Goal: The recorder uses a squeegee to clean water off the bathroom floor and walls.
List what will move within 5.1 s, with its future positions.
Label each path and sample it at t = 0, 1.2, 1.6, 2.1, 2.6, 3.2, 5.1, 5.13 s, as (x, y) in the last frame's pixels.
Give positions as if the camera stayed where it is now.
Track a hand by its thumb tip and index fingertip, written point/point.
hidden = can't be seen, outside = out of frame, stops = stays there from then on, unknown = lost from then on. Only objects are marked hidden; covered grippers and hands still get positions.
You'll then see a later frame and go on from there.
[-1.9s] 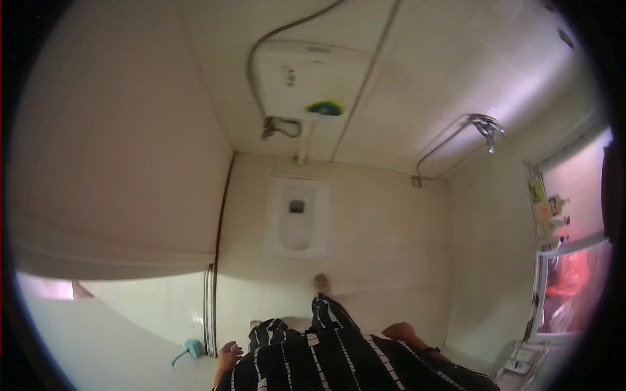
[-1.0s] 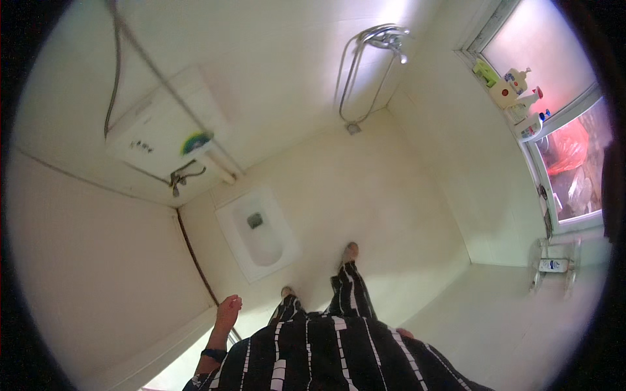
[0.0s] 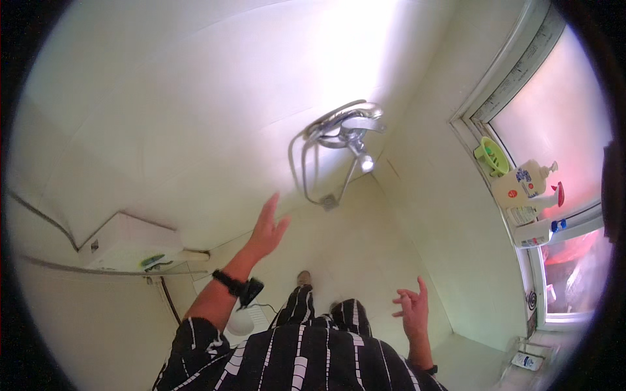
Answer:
chrome handheld shower head: (349, 111) (350, 117) (348, 101) (256, 214) (241, 279) (281, 389) outside outside
left hand: (284, 216)/(275, 193) (332, 138)/(326, 124) (337, 130)/(326, 119) (270, 248)/(259, 248) (270, 288)/(262, 294) (292, 370)/(294, 374) outside outside
right hand: (402, 290)/(417, 275) (388, 134)/(376, 133) (386, 131)/(376, 132) (384, 125)/(374, 119) (392, 225)/(388, 215) (372, 254)/(362, 241) (346, 268)/(331, 259) (346, 268)/(331, 259)

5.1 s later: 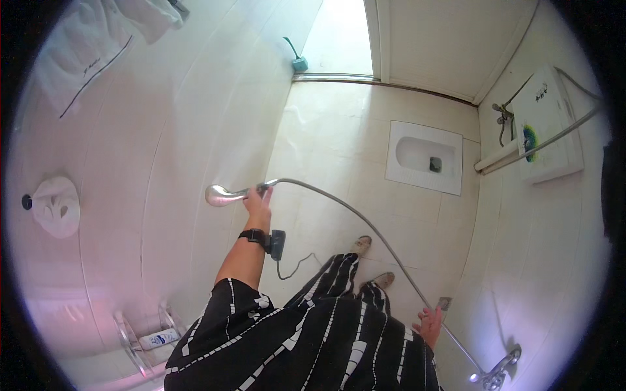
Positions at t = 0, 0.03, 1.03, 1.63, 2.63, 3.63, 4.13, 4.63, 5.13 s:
chrome handheld shower head: (230, 196) (230, 195) (233, 189) (252, 181) (304, 174) (364, 178) (320, 182) (254, 205) (261, 227)
left hand: (254, 183)/(254, 185) (254, 182)/(254, 184) (258, 177)/(259, 178) (277, 175)/(279, 177) (328, 182)/(329, 183) (381, 198)/(381, 199) (340, 199)/(341, 200) (278, 208)/(280, 209) (283, 230)/(285, 230)
right hand: (425, 312)/(436, 303) (425, 312)/(436, 303) (423, 318)/(436, 305) (417, 324)/(430, 311) unknown

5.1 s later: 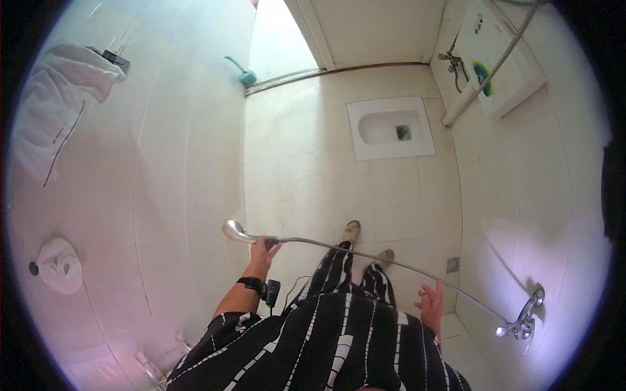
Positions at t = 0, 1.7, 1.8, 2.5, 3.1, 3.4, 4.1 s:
chrome handheld shower head: (244, 236) (259, 213) (256, 216) (264, 235) (330, 206) (343, 174) (357, 179)
left hand: (264, 233)/(266, 233) (282, 219)/(284, 219) (279, 221)/(280, 222) (285, 241)/(287, 243) (346, 224)/(346, 226) (365, 192)/(365, 193) (374, 199)/(375, 202)
right hand: (424, 291)/(436, 277) (421, 297)/(433, 285) (421, 297)/(434, 285) (422, 302)/(434, 289) (419, 312)/(434, 300) (417, 314)/(433, 302) (414, 314)/(429, 302)

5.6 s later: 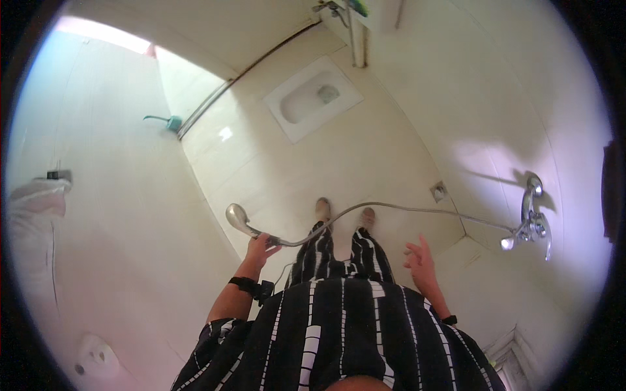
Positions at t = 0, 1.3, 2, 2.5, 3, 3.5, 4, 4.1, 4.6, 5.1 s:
chrome handheld shower head: (244, 224) (251, 256) (244, 275) (293, 247) (301, 228) (319, 224) (266, 230) (256, 236) (220, 293) (244, 328)
left hand: (267, 231)/(268, 233) (269, 261)/(269, 262) (259, 270)/(261, 270) (315, 256)/(315, 256) (324, 239)/(325, 238) (340, 239)/(341, 240) (295, 232)/(296, 232) (277, 235)/(280, 236) (236, 280)/(238, 280) (249, 312)/(253, 311)
right hand: (410, 252)/(419, 232) (371, 291)/(383, 274) (376, 297)/(387, 282) (393, 302)/(405, 287) (390, 307)/(404, 291) (389, 304)/(402, 289) (387, 299)/(399, 283) (386, 297)/(397, 281) (375, 285)/(387, 266) (372, 278)/(380, 257)

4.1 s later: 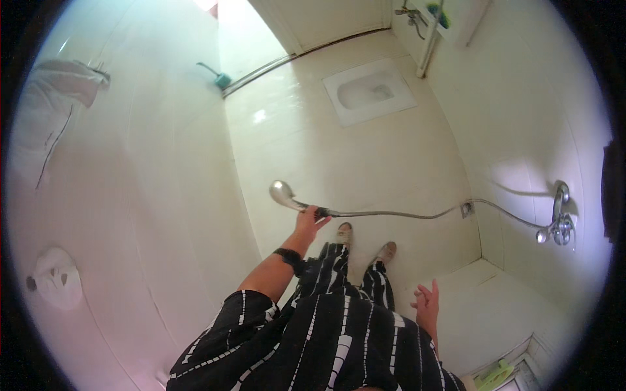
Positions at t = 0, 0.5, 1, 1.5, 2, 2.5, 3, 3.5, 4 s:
chrome handheld shower head: (290, 200) (223, 260) (234, 310) (224, 291) (216, 282) (212, 254) (237, 230) (285, 212) (262, 218)
left hand: (314, 205)/(316, 207) (247, 250)/(248, 250) (246, 293)/(251, 293) (237, 273)/(241, 272) (230, 265)/(234, 265) (230, 237)/(232, 238) (258, 221)/(260, 221) (312, 214)/(313, 215) (295, 217)/(296, 217)
right hand: (419, 291)/(432, 276) (414, 274)/(426, 256) (412, 265)/(421, 245) (415, 270)/(424, 250) (416, 272)/(426, 253) (416, 277)/(426, 257) (417, 278)/(428, 260) (420, 282)/(430, 266) (430, 279)/(440, 261)

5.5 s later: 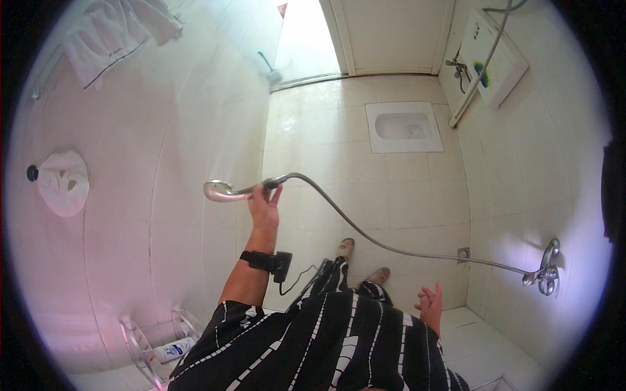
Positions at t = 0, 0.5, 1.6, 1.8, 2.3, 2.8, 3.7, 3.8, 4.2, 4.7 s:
chrome handheld shower head: (232, 194) (237, 186) (236, 180) (233, 179) (254, 194) (298, 192) (343, 158) (341, 161) (337, 167) (317, 162)
left hand: (261, 181)/(261, 181) (267, 178)/(268, 177) (267, 172)/(269, 170) (265, 170)/(267, 168) (284, 194)/(285, 194) (324, 209)/(326, 209) (369, 172)/(372, 172) (369, 176)/(371, 177) (360, 187)/(362, 188) (344, 174)/(345, 174)
right hand: (423, 292)/(436, 279) (421, 293)/(434, 280) (418, 296)/(433, 281) (418, 296)/(431, 281) (414, 297)/(429, 284) (412, 302)/(428, 290) (417, 307)/(432, 296) stops

